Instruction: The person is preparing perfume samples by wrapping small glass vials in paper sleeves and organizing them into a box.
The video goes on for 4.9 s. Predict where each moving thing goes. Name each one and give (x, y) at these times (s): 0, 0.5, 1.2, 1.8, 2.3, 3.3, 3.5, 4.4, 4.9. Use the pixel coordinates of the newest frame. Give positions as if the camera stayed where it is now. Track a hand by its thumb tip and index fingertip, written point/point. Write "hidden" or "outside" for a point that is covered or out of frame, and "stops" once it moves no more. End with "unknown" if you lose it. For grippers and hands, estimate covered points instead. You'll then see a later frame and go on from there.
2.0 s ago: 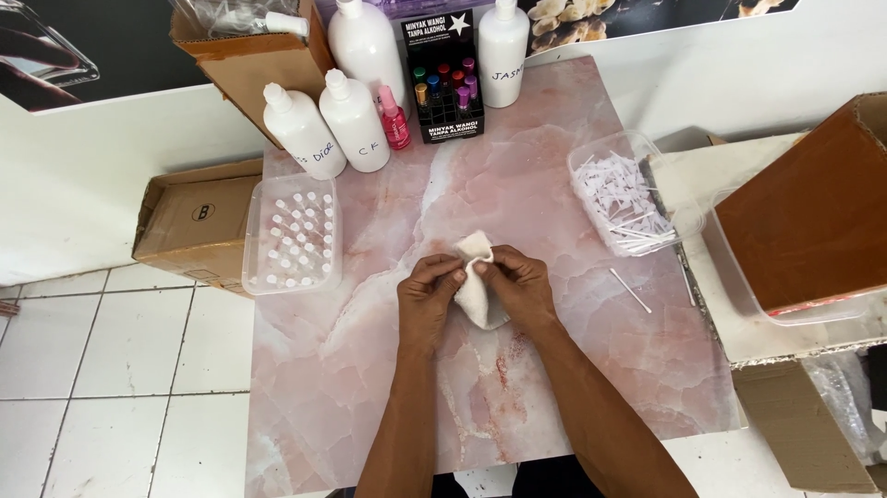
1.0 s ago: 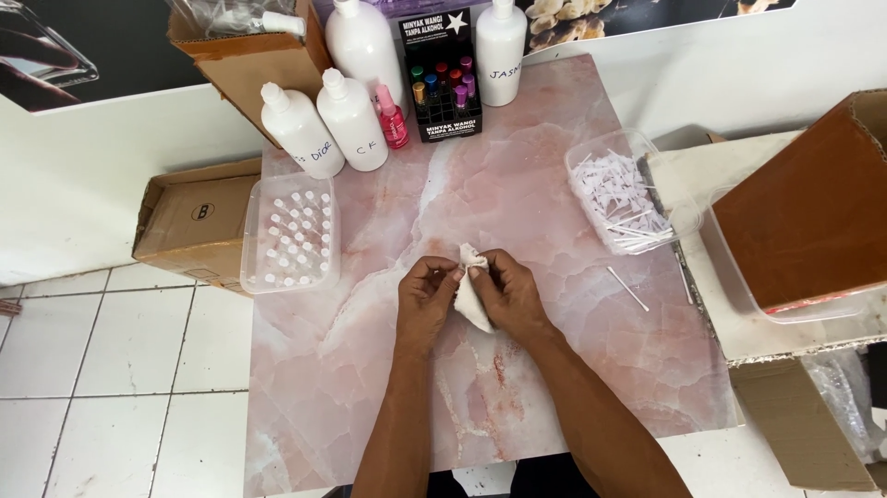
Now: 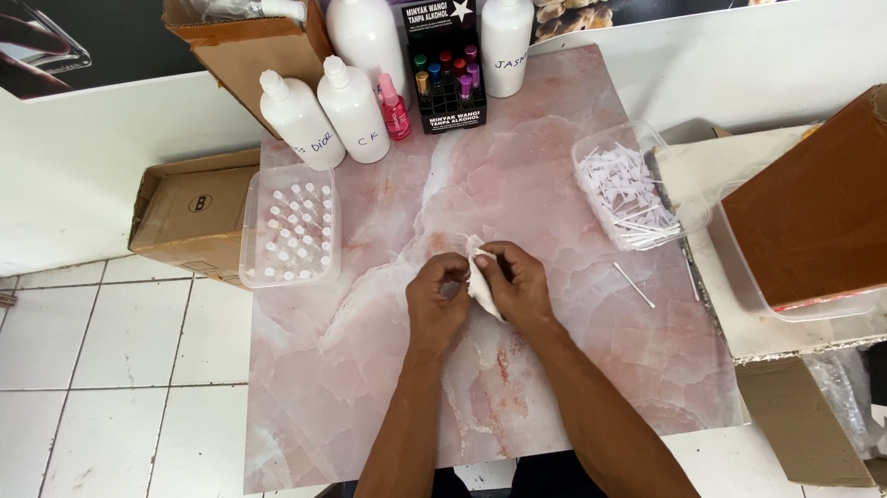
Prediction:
white cloth: (480, 281) (464, 280) (466, 286) (475, 294) (478, 288) (476, 286) (472, 283) (457, 274) (449, 270)
left hand: (471, 278)/(469, 268) (458, 263)/(455, 249) (456, 263)/(459, 251) (466, 278)/(468, 266) (467, 275)/(466, 257) (476, 282)/(468, 264) (460, 272)/(457, 258) (448, 271)/(436, 252) (441, 263)/(452, 250)
right hand: (479, 256)/(477, 251) (468, 263)/(467, 254) (462, 270)/(454, 257) (474, 264)/(469, 258) (475, 258)/(476, 254) (475, 260)/(474, 253) (473, 259)/(472, 251) (450, 285)/(448, 251) (460, 279)/(451, 263)

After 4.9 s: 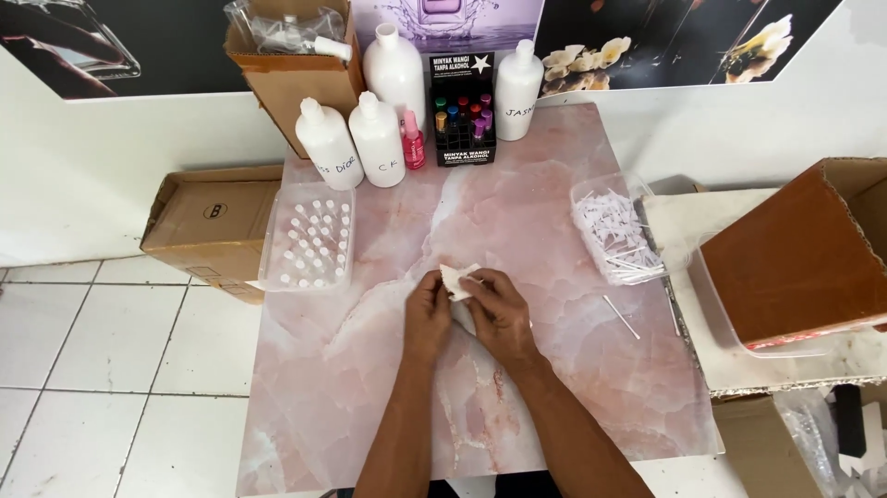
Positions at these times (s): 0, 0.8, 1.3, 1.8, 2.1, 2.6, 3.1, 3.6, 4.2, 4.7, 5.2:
white cloth: (457, 288) (472, 284) (468, 289) (471, 294) (470, 294) (456, 267) (465, 279) (481, 275) (460, 309) (466, 297) (469, 294)
small clear glass vial: hidden hidden (449, 273) (452, 275) (453, 284) (427, 284) (448, 273) (454, 280) hidden hidden hidden
left hand: (447, 283)/(459, 271) (446, 267)/(455, 286) (437, 262)/(453, 274) (441, 261)/(456, 270) (440, 270)/(453, 277) (416, 263)/(428, 267) (430, 265)/(442, 272) (447, 275)/(448, 273) (454, 286)/(459, 277) (462, 285)/(461, 273) (466, 285)/(459, 274)
right hand: (466, 297)/(460, 281) (449, 302)/(483, 261) (456, 299)/(467, 270) (478, 276)/(464, 269) (470, 280)/(464, 272) (445, 311)/(454, 290) (461, 291)/(457, 283) (487, 272)/(476, 267) (465, 292)/(463, 276) (470, 284)/(467, 273) (476, 281)/(474, 275)

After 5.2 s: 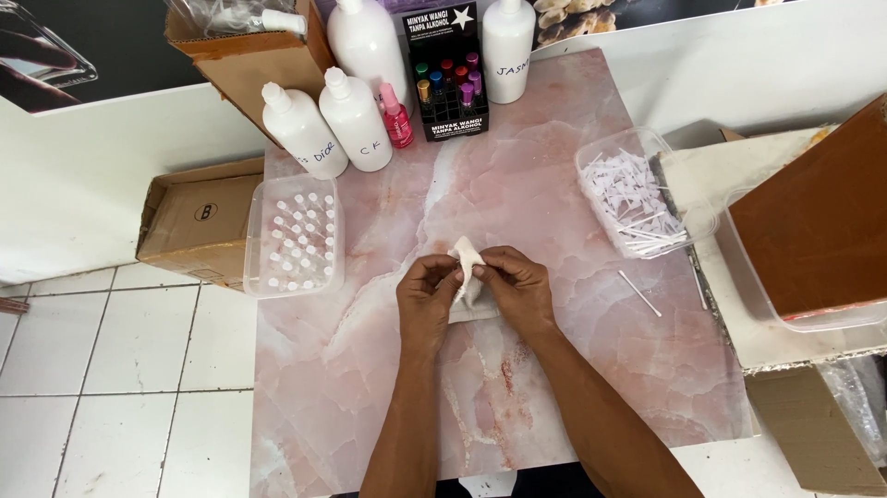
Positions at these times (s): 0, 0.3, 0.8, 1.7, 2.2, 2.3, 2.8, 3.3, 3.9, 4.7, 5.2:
white cloth: (468, 281) (467, 286) (461, 292) (461, 292) (470, 293) (470, 294) (460, 292) (470, 293) (466, 299) stops
left hand: (464, 270)/(455, 259) (463, 277)/(458, 258) (437, 260)/(449, 290) (435, 259)/(450, 257) (453, 273)/(453, 260) (455, 274)/(454, 260) (447, 264)/(452, 254) (459, 276)/(455, 263) (454, 269)/(456, 259) (448, 266)/(451, 256) (462, 275)/(459, 265)
right hand: (474, 265)/(472, 259) (469, 269)/(463, 259) (466, 275)/(453, 265) (473, 271)/(464, 265) (474, 268)/(469, 260) (475, 267)/(471, 260) (471, 273)/(462, 267) (473, 270)/(465, 262) (473, 277)/(463, 272) (472, 275)/(463, 266) (475, 276)/(470, 272)

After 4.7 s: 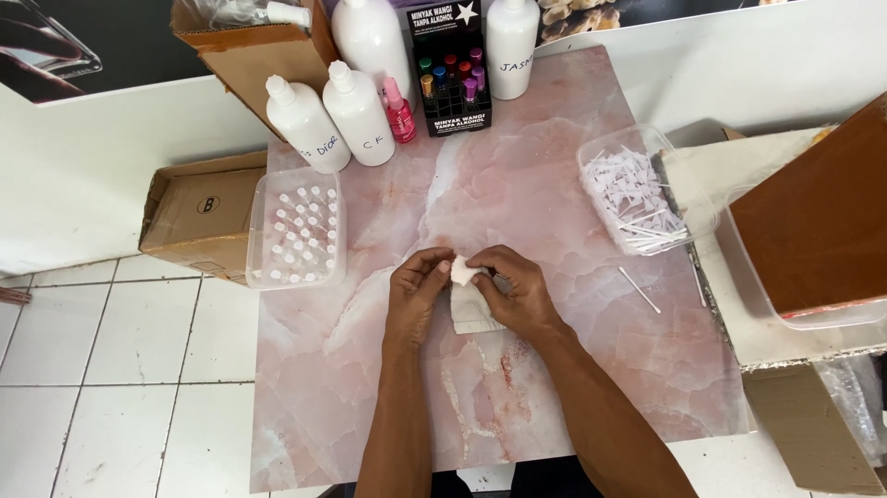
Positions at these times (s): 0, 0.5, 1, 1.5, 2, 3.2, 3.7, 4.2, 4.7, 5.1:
white cloth: (470, 295) (471, 299) (480, 294) (471, 289) (476, 290) (468, 288) (468, 286) (478, 287) (489, 262) (469, 275)
small clear glass vial: hidden hidden hidden hidden hidden hidden hidden hidden (461, 270) (450, 253)
left hand: (450, 262)/(452, 251) (463, 271)/(460, 260) (479, 283)/(467, 265) (475, 278)/(458, 260) (467, 274)/(462, 253) (461, 265)/(463, 253) (457, 257)/(462, 262) (451, 260)/(470, 273) (459, 262)/(459, 263) (448, 257)/(447, 243)
right hand: (473, 270)/(464, 262) (476, 271)/(471, 268) (480, 263)/(473, 257) (471, 267)/(466, 261) (474, 266)/(468, 258) (468, 271)/(461, 251) (467, 272)/(463, 245) (474, 263)/(473, 249) (501, 244)/(492, 235) (460, 273)/(458, 257)

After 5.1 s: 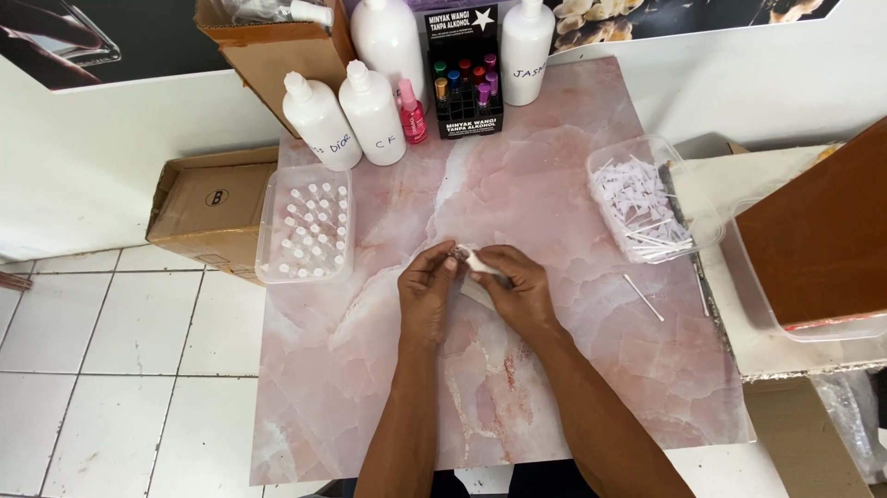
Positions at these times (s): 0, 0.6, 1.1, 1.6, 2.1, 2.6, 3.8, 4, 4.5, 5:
white cloth: (477, 277) (482, 284) (554, 246) (507, 268) (482, 272) (485, 274) (473, 282) (475, 281) (472, 283) (466, 297)
small clear glass vial: (457, 255) (449, 265) (439, 258) (443, 252) (469, 264) hidden hidden hidden hidden hidden
left hand: (456, 258)/(455, 244) (440, 256)/(446, 241) (431, 256)/(429, 239) (445, 258)/(436, 240) (472, 268)/(471, 253) (480, 269)/(475, 255) (473, 276)/(465, 255) (479, 275)/(473, 253) (470, 270)/(465, 257) (468, 269)/(466, 261)
right hand: (468, 274)/(466, 259) (489, 272)/(486, 262) (580, 222)/(592, 237) (522, 240)/(525, 241) (481, 267)/(479, 257) (511, 239)/(488, 255) (478, 267)/(476, 262) (484, 264)/(477, 259) (474, 273)/(471, 254) (471, 274)/(471, 255)

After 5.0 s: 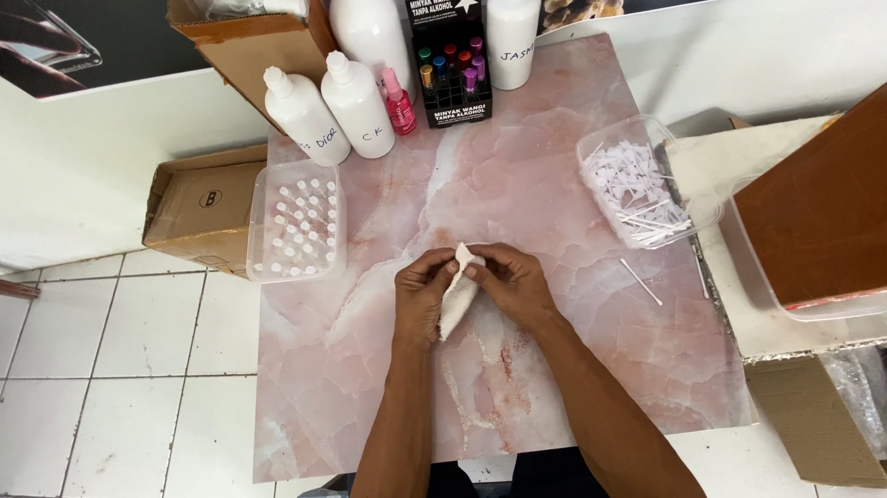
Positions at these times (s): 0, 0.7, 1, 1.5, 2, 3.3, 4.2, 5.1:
white cloth: (459, 290) (463, 279) (467, 290) (482, 285) (483, 282) (487, 289) (477, 282) (483, 315)
small clear glass vial: hidden hidden hidden (466, 263) (469, 259) hidden (451, 250) (471, 267)
left hand: (460, 262)/(458, 254) (457, 258)/(451, 253) (451, 258)/(451, 249) (467, 265)/(463, 254) (466, 265)/(465, 253) (481, 271)/(469, 249) (466, 257)/(449, 237) (474, 273)/(471, 262)

